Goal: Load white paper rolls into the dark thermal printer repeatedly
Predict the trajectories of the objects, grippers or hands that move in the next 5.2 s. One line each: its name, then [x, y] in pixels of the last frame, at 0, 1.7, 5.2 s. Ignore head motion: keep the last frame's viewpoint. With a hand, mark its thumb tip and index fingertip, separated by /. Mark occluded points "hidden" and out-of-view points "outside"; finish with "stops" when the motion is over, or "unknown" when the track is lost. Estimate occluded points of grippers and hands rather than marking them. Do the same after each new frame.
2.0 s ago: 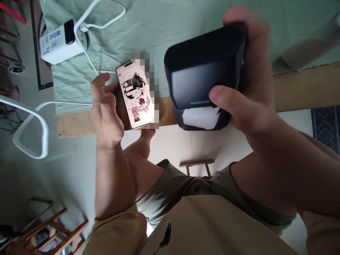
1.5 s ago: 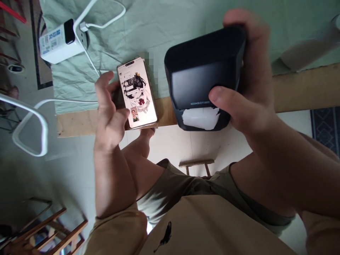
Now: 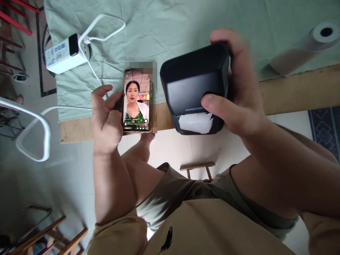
smartphone: [137, 99] [137, 100] [131, 81]

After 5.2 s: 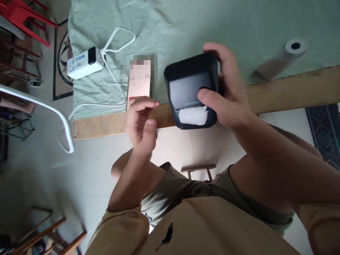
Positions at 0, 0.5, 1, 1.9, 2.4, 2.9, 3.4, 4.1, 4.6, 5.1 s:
dark thermal printer: [191, 91] [189, 87] [185, 89] [195, 78] [198, 80] [184, 77] [183, 75] [189, 70] [190, 71] [185, 78]
thin white paper roll with wide core: hidden hidden hidden [195, 84] [197, 89] [254, 31] [222, 62] [229, 61] [229, 61] hidden
thick white paper roll: [284, 57] [284, 57] [284, 57] [284, 57] [284, 57] [284, 57] [284, 57] [286, 54] [308, 5] [185, 77]
right hand: [199, 98]/[202, 51] [195, 93]/[197, 40] [198, 89]/[196, 49] [245, 21]/[257, 15] [204, 89]/[198, 82] [245, 40]/[238, 24] [216, 77]/[223, 43] [273, 69]/[296, 21] [272, 38]/outside [189, 79]/[187, 77]

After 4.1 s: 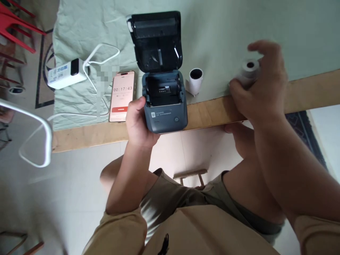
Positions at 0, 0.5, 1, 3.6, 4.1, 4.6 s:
dark thermal printer: [163, 87] [163, 89] [159, 94] [151, 107] [148, 110] [165, 99]
thick white paper roll: [246, 74] [241, 45] [160, 93] hidden hidden [173, 106]
left hand: [139, 94]/[158, 93] [141, 96]/[156, 91] [149, 105]/[153, 96] unknown
right hand: [238, 85]/[249, 48] [222, 66]/[234, 4] [163, 95]/[163, 93] [164, 117]/[149, 78] [163, 121]/[147, 74] [173, 86]/[174, 87]

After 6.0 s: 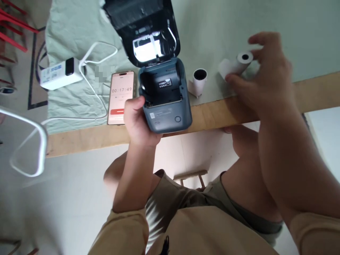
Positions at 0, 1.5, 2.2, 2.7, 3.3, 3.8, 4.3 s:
dark thermal printer: [160, 81] [170, 85] [175, 89] [172, 100] [173, 102] stops
thin white paper roll with wide core: [199, 82] [174, 91] [177, 102] hidden hidden hidden hidden
left hand: [141, 94]/[149, 75] [152, 97]/[162, 91] [171, 110]/[164, 88] unknown
right hand: [233, 76]/[249, 39] [179, 96]/[174, 93] [199, 70]/[197, 16] [182, 101]/[178, 64] [180, 105]/[178, 70] [180, 101]/[179, 67] [183, 117]/[189, 50]

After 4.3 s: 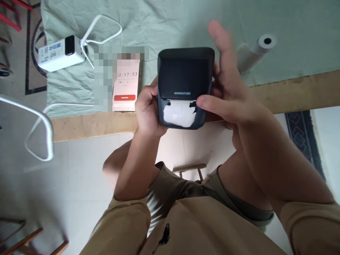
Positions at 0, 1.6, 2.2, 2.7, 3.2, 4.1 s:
dark thermal printer: [185, 88] [188, 73] [187, 66] [188, 63] [188, 67] [182, 68]
thin white paper roll with wide core: hidden [263, 57] [227, 78] stops
thick white paper roll: [258, 52] [258, 52] [258, 52] [277, 34] [234, 53] [190, 75]
left hand: [161, 88]/[163, 91] [165, 74]/[175, 68] [161, 74]/[174, 68] [159, 72]/[177, 67] [169, 77]/[174, 66] [159, 73]/[176, 73]
right hand: [196, 101]/[210, 23] [251, 65]/[246, 52] [232, 86]/[249, 51] [256, 56]/outside [227, 73]/outside [200, 76]/[194, 72]

